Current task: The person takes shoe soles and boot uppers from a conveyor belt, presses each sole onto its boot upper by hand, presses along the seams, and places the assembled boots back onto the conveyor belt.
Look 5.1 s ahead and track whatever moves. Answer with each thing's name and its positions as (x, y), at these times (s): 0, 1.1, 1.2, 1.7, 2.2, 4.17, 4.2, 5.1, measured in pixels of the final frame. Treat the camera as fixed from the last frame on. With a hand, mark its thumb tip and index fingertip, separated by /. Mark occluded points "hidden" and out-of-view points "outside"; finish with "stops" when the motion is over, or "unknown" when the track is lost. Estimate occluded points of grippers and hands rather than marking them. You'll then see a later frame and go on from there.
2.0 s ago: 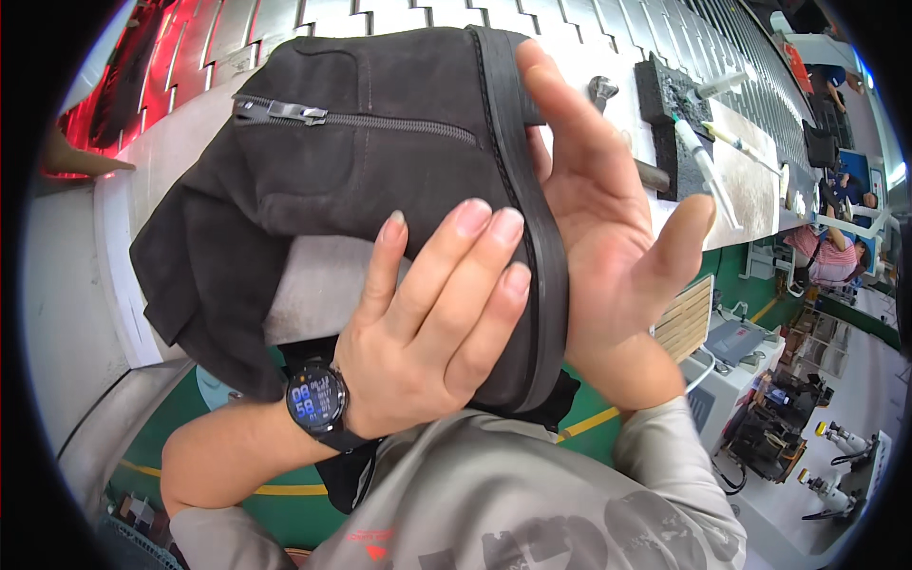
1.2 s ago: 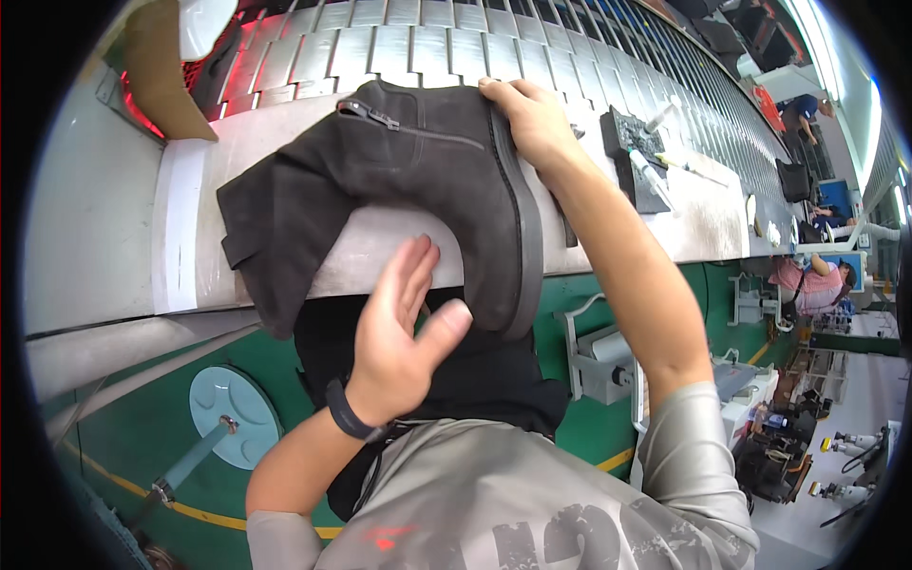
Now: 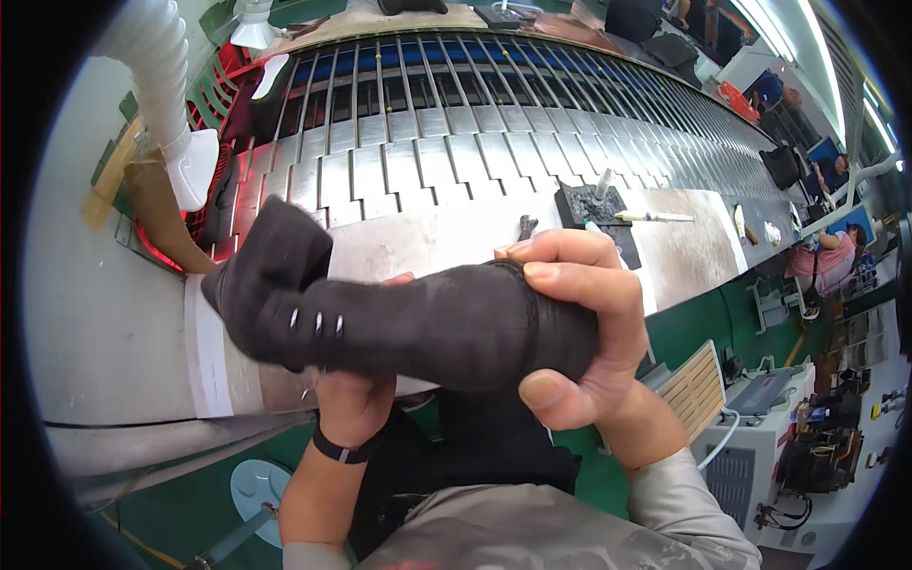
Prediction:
black suede zip boot with sole: (413, 325) (443, 348) (501, 368) (467, 409) (465, 415) (469, 115) stops
left hand: (335, 381)/(367, 274) (524, 513)/(364, 307) (526, 514)/(436, 427) (428, 373)/(340, 274) (434, 370)/(427, 311) (328, 353)/(322, 348) (325, 353)/(320, 349) (291, 233)/(260, 203)
right hand: (500, 398)/(534, 267) (498, 542)/(475, 452) (472, 500)/(468, 443) (441, 484)/(426, 441) (445, 483)/(432, 441) (441, 225)/(455, 209) (438, 227)/(453, 210) (442, 222)/(450, 192)

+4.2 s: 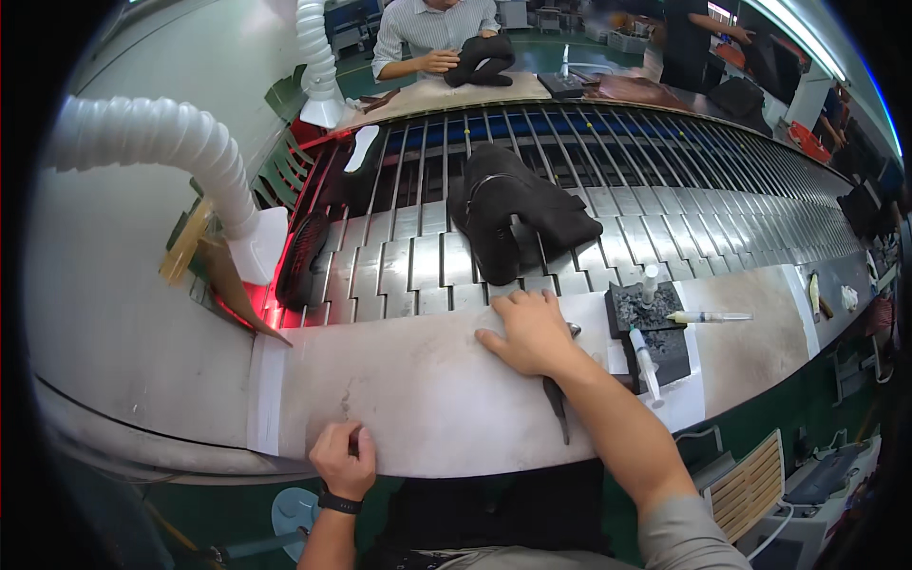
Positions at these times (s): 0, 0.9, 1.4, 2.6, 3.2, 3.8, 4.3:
black suede boot upper: (351, 165) (351, 165) (351, 165) (369, 156) (276, 188) (409, 563) (466, 550)
black rubber sole: (301, 259) (301, 259) (330, 239) (384, 361) stops
left hand: (365, 427)/(361, 422) (349, 315)/(323, 284) (323, 263)/(304, 268) (376, 178)/(350, 171) (268, 230)/(235, 208) outside/(385, 540) (475, 493)/(457, 405)
right hand: (483, 326)/(503, 307) (486, 322)/(499, 290) (486, 332)/(498, 299) (474, 338)/(487, 306) (449, 396)/(451, 367) (450, 544)/(447, 518) (508, 522)/(515, 493)

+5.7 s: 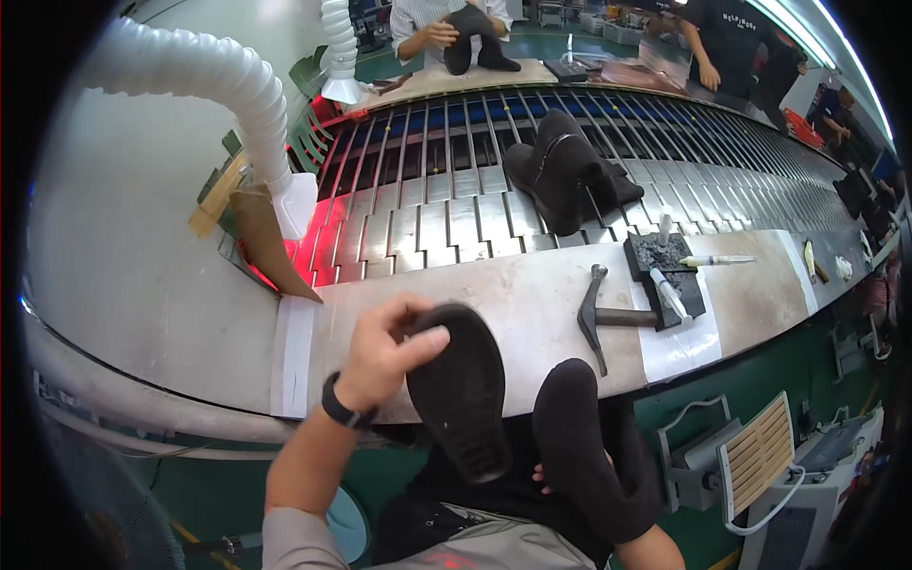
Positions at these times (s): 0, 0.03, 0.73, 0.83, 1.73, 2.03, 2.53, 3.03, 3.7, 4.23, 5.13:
black suede boot upper: (591, 456) (589, 456) (590, 458) (594, 455) (552, 477) (552, 483) (515, 495) (507, 498) (510, 491) (519, 480) (526, 485)
black rubber sole: (460, 392) (457, 402) (444, 418) (453, 409) (442, 410) (439, 421) (453, 413) (459, 426) (463, 419) (466, 398) (509, 399)
left hand: (439, 325)/(437, 307) (439, 345)/(437, 326) (388, 354)/(439, 376) (385, 349)/(442, 367) (370, 423)/(440, 325) (378, 443)/(444, 350) (423, 513)/(478, 363) (441, 511)/(482, 382) (450, 499)/(485, 376) (466, 466)/(484, 360) (483, 422)/(500, 374)
right hand: (580, 439)/(550, 441) (579, 439)/(549, 441) (578, 440)/(551, 443) (571, 444)/(545, 449) (533, 461)/(498, 475) (555, 458)/(497, 478) (530, 469)/(506, 465) (538, 470)/(516, 460) (521, 474)/(510, 454) (502, 481)/(501, 454) (491, 490)/(505, 451)

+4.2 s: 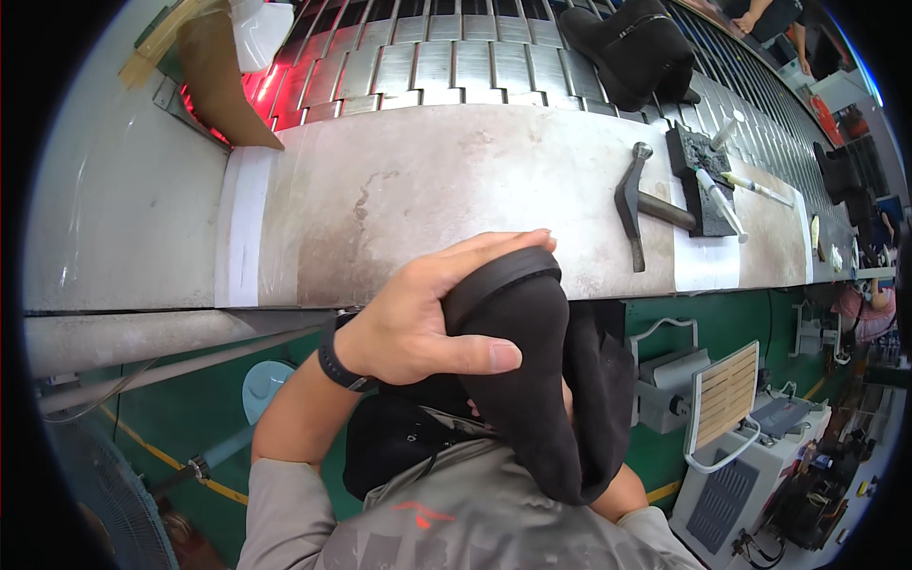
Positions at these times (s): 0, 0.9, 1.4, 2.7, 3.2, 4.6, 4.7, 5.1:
black suede boot upper: (553, 392) (564, 400) (563, 393) (604, 395) (616, 386) (516, 190) (520, 174) (519, 164)
black rubber sole: (496, 278) (539, 283) (518, 289) (555, 312) (569, 286) (599, 119) (602, 116) (601, 108)
left hand: (515, 380)/(540, 228) (538, 316)/(560, 250) (533, 338)/(536, 247) (552, 341)/(566, 264) (592, 324)/(541, 209) (545, 178)/(508, 59) (546, 180)/(511, 54) (547, 176)/(499, 54)
right hand: (521, 388)/(507, 349) (512, 400)/(516, 347) (509, 404)/(511, 347) (552, 383)/(517, 408) (613, 345)/(586, 315) (568, 40)/(580, 12) (589, 35)/(572, 13) (579, 24)/(562, 5)

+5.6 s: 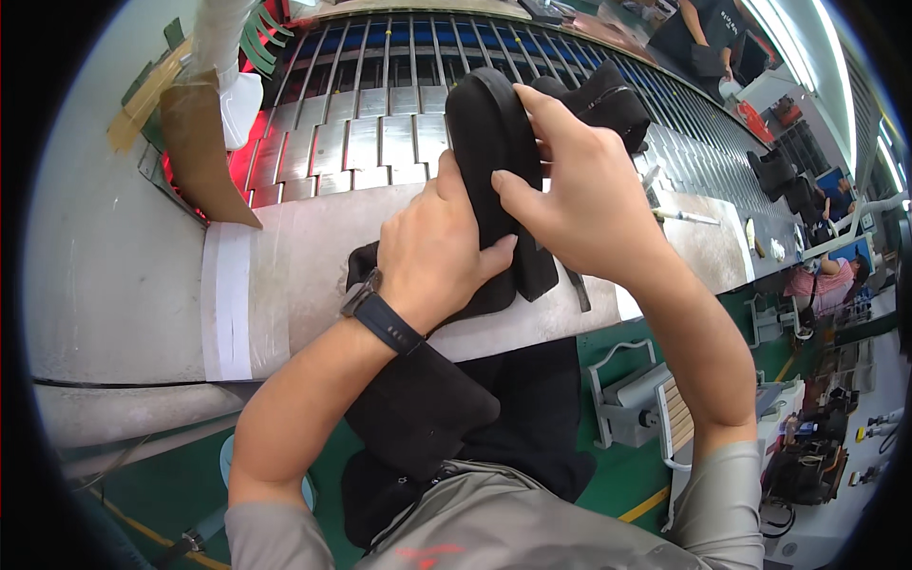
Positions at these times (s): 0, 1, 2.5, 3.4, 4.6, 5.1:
black suede boot upper: (463, 264) (462, 275) (471, 331) (406, 270) (413, 254) (436, 261)
black rubber sole: (526, 185) (521, 193) hidden (528, 220) (539, 214) (547, 214)
left hand: (500, 235)/(454, 146) (498, 254)/(451, 142) (440, 334)/(437, 254) (450, 237)/(404, 119) (465, 213)/(431, 111) (475, 245)/(432, 124)
right hand: (510, 170)/(529, 129) (523, 145)/(513, 104) (510, 411)/(539, 240) (595, 165)/(527, 139) (601, 115)/(550, 85) (572, 99)/(532, 87)

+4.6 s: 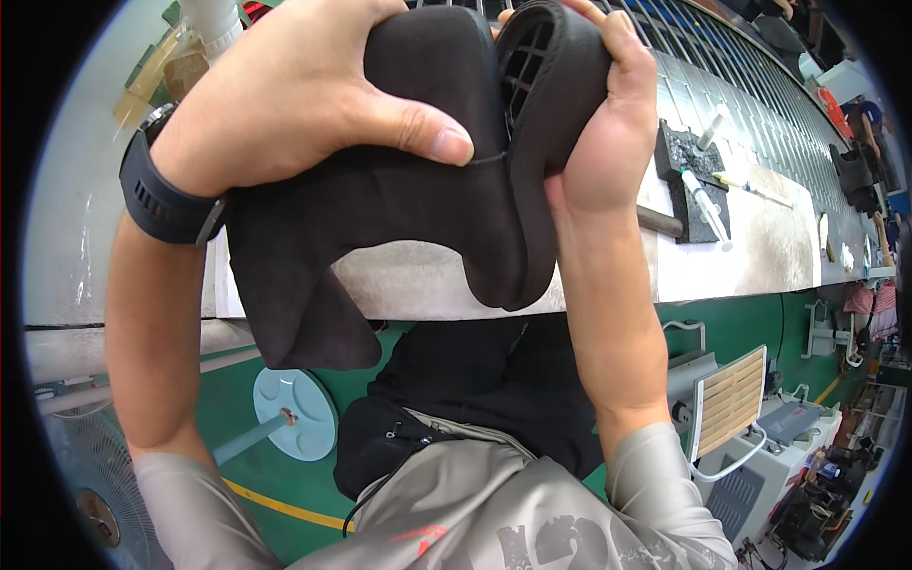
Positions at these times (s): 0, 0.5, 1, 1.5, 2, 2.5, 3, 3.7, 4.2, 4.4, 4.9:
black suede boot upper: (385, 192) (387, 199) (447, 200) (500, 377) (446, 429) (401, 405) (431, 267) (449, 274) (448, 268) (438, 266) (479, 263)
black rubber sole: (544, 150) (537, 145) (578, 170) (640, 353) (553, 434) (518, 422) (555, 268) (555, 284) (554, 270) (557, 256) (576, 254)
left hand: (439, 144)/(409, 36) (446, 182)/(397, 49) (445, 264)/(414, 81) (445, 429)/(452, 273) (458, 471)/(452, 379) (435, 452)/(451, 382) (441, 355)/(461, 306) (503, 388)/(448, 263) (490, 345)/(446, 258) (499, 358)/(472, 261) (523, 317)/(498, 183)
right hand: (627, 32)/outside outside (650, 74)/(563, 34) (720, 429)/(617, 150) (608, 504)/(562, 453) (574, 529)/(536, 483) (493, 383)/(505, 323) (519, 341)/(505, 290) (525, 321)/(519, 297) (576, 268)/(540, 222) (556, 277)/(543, 246)

